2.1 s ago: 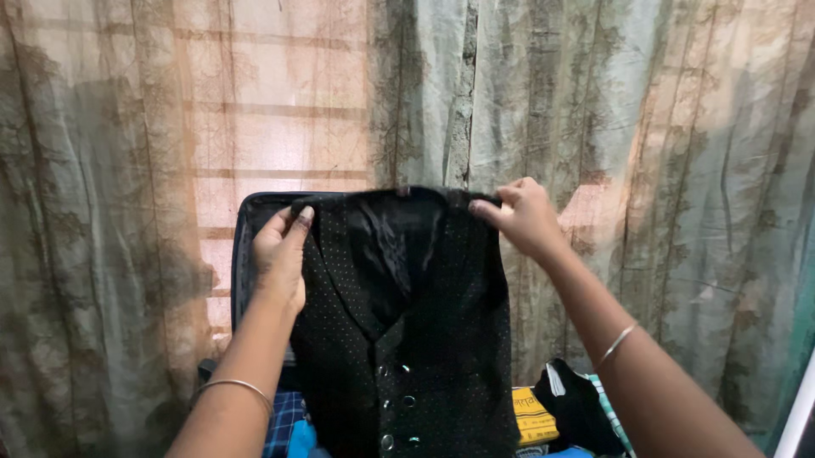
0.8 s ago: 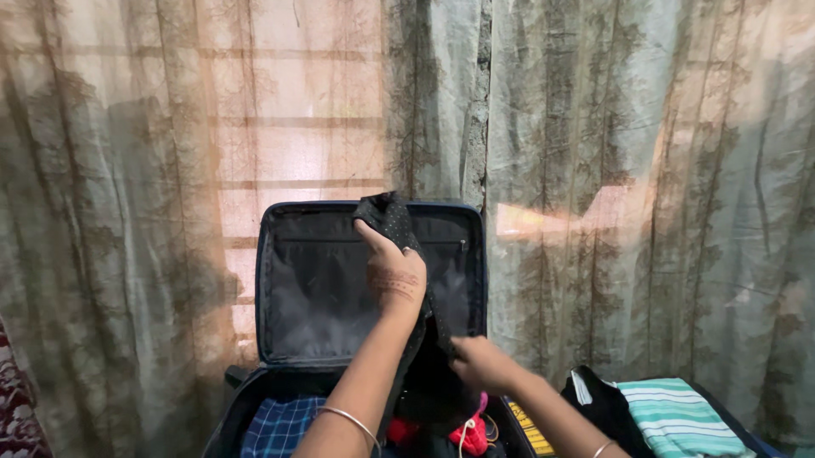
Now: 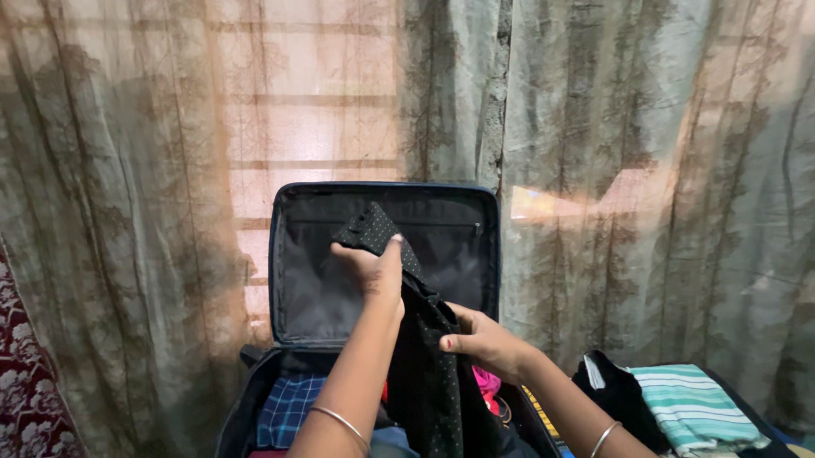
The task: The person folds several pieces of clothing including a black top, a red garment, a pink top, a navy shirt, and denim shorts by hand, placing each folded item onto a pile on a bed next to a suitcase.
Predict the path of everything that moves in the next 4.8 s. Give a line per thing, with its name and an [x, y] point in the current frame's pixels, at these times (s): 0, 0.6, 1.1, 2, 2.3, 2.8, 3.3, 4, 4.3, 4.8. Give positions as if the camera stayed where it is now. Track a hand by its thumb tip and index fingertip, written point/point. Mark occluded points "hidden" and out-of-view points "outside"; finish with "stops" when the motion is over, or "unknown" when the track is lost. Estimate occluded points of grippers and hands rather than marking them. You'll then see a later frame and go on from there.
black dotted vest: [427, 350] [393, 315] [472, 371] [464, 349] [466, 350] [449, 354] [479, 347] [465, 321] [487, 330] [441, 285]
left hand: [397, 236]/[333, 237] [415, 254]/[358, 246] [433, 287]/[417, 284] [440, 313]/[434, 288] [431, 278]/[434, 278] [433, 291]/[433, 304] [462, 303]/[426, 304] [452, 299]/[443, 290] [486, 311]/[489, 310] [431, 290]/[406, 283]
right hand: [435, 344]/[417, 314] [436, 323]/[417, 314] [484, 306]/[475, 310] [496, 310]/[496, 294] [488, 283]/[483, 276] [518, 265]/[479, 281] [496, 313]/[495, 318] [495, 307]/[492, 307] [505, 271]/[509, 287] [478, 290]/[460, 307]

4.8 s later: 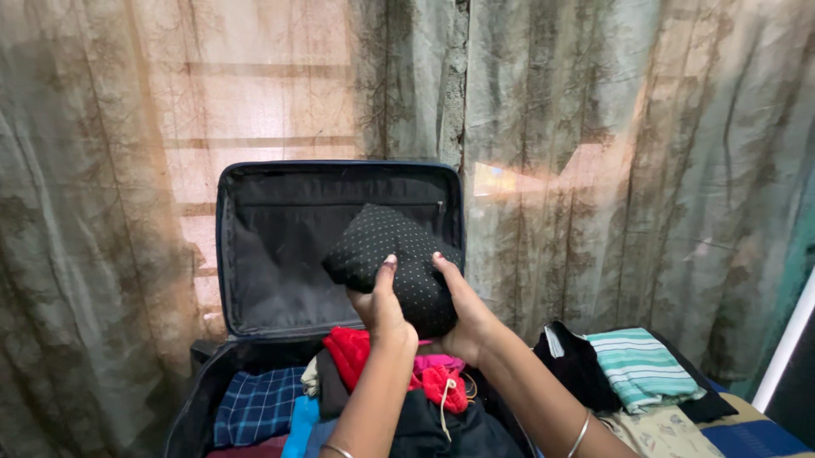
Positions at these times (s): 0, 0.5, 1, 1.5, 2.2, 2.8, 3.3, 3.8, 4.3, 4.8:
black dotted vest: [401, 258] [455, 268] [506, 303] [530, 329] [519, 345] [522, 357] [519, 356] [532, 384] stops
red drawstring pants: [357, 356] [357, 356] [357, 356] [357, 356] [357, 356] [357, 356] [357, 356] [357, 356] [387, 354] [397, 348]
left hand: [391, 263]/[364, 258] [426, 273]/[398, 254] [476, 291]/[458, 292] [497, 315]/[488, 322] [485, 333]/[457, 346] [523, 368]/[504, 356] [525, 368]/[507, 357] [488, 314]/[486, 316] [439, 392]/[429, 375] [433, 336]/[427, 323]
right hand: [441, 261]/[422, 279] [482, 271]/[479, 259] [534, 272]/[545, 286] [553, 303]/[560, 309] [541, 326]/[544, 324] [530, 359]/[525, 350] [523, 361]/[519, 346] [501, 309]/[491, 313] [445, 390]/[466, 401] [447, 323]/[442, 332]

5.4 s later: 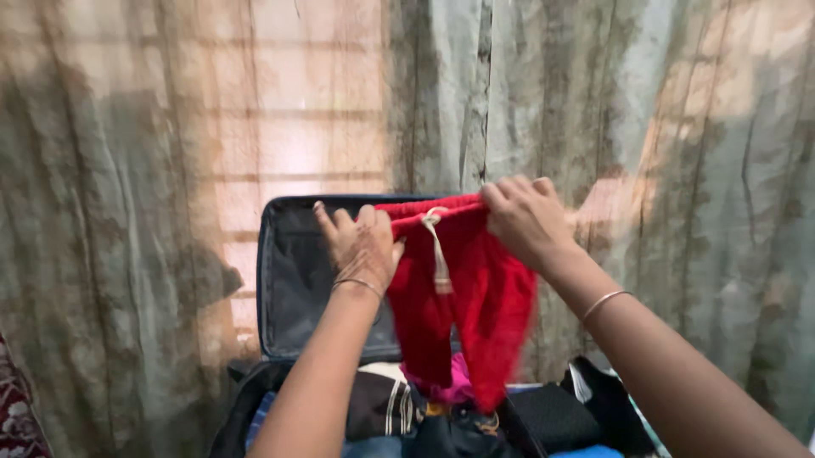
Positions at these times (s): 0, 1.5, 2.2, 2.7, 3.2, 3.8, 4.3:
red drawstring pants: [465, 286] [461, 352] [462, 321] [489, 350] [465, 352] [481, 370] [482, 352]
left hand: [401, 246]/[377, 224] [433, 214]/[397, 235] [451, 209]/[432, 198] [444, 293]/[432, 312] [436, 273]/[421, 246] [449, 297]/[446, 284] [422, 274]/[431, 285]
right hand: [492, 217]/[485, 204] [461, 297]/[462, 256] [454, 272]/[478, 258] [500, 261]/[488, 269] [472, 300]/[479, 246] [486, 297]/[487, 292] [480, 287]/[472, 297]

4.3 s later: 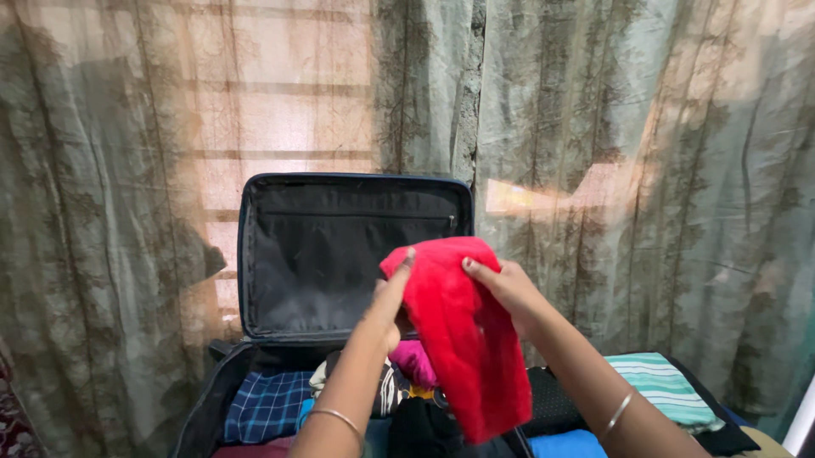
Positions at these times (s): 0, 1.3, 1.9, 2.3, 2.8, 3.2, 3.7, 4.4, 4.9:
red drawstring pants: [465, 331] [459, 317] [452, 318] [445, 326] [387, 296] [449, 271] [386, 266] [332, 289] [399, 277]
left hand: [407, 252]/[416, 262] [450, 266]/[440, 253] [444, 277]/[444, 273] [434, 271]/[420, 259] [465, 298]/[456, 252] [458, 321]/[426, 250] [381, 282]/[380, 269] [353, 283]/[362, 287] [387, 296]/[389, 286]
right hand: [466, 266]/[458, 276] [491, 243]/[479, 245] [477, 254]/[473, 253] [480, 258]/[483, 252] [515, 243]/[484, 282] [498, 249]/[485, 246] [435, 256]/[425, 261] [393, 287]/[387, 273] [440, 273]/[436, 274]

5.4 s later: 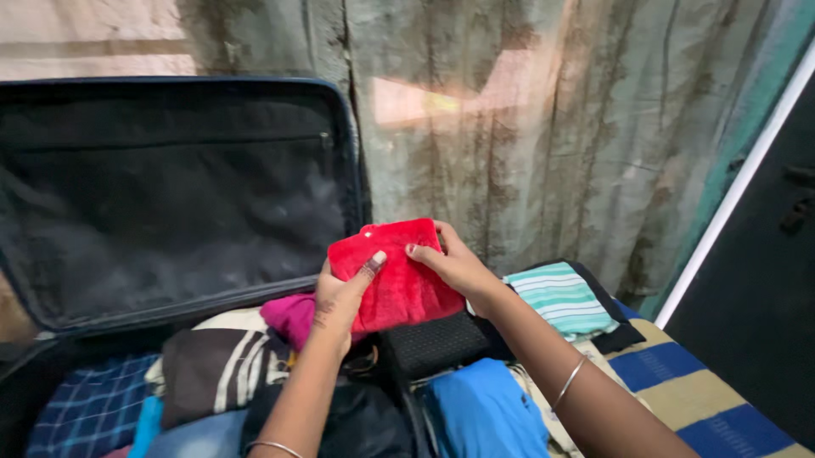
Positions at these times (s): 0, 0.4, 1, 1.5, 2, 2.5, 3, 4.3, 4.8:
red drawstring pants: [395, 277] [524, 286] [585, 358] [589, 370] [580, 374] [564, 373] [594, 362] stops
pink top: [290, 318] [290, 318] [290, 318] [290, 318] [290, 318] [290, 318] [290, 318] [331, 323] [300, 331]
left hand: [385, 258]/[371, 244] [475, 256]/[471, 264] [542, 346]/[520, 326] [562, 356]/[543, 326] [555, 354]/[537, 327] [555, 394]/[536, 358] [440, 273]/[439, 275] [295, 315]/[284, 302] [233, 166]/[238, 145]
right hand: [414, 250]/[415, 233] [524, 248]/[515, 251] [571, 325]/[570, 330] [562, 334]/[562, 307] [558, 341]/[561, 315] [553, 343]/[557, 318] [464, 272]/[452, 277] [304, 257]/[318, 254] [314, 247]/[313, 204]

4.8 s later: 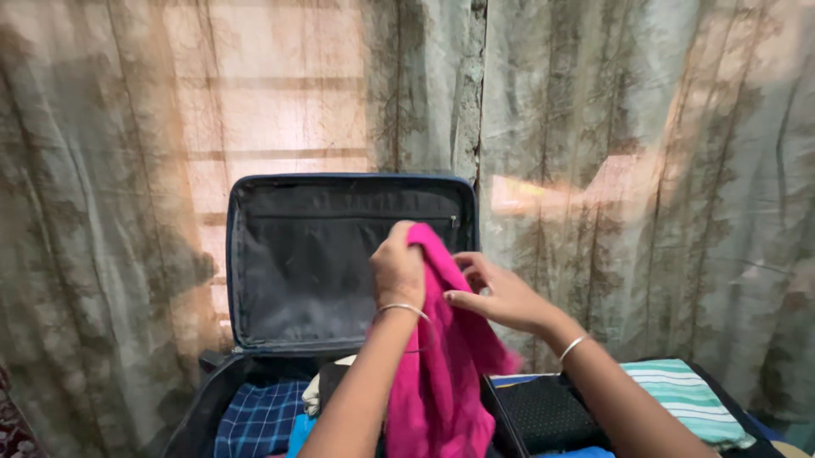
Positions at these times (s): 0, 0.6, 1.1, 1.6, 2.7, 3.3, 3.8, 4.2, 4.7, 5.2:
pink top: [443, 356] [411, 294] [404, 354] [441, 338] [482, 356] [420, 340] [431, 321] [432, 329] [419, 330] [456, 285]
left hand: [411, 238]/[414, 224] [376, 362]/[368, 358] [387, 246]/[395, 255] [471, 287]/[420, 246] [447, 223]/[462, 230] [403, 215]/[383, 208] [377, 224]/[370, 202] [354, 230]/[352, 208] [360, 217]/[359, 201] [359, 204]/[359, 191]
right hand: [459, 296]/[458, 266] [486, 153]/[466, 153] [431, 334]/[435, 330] [467, 260]/[455, 260] [460, 254]/[456, 243] [467, 288]/[462, 288] [480, 217]/[490, 207] [475, 281]/[469, 272] [432, 344]/[432, 323] [570, 204]/[570, 192]

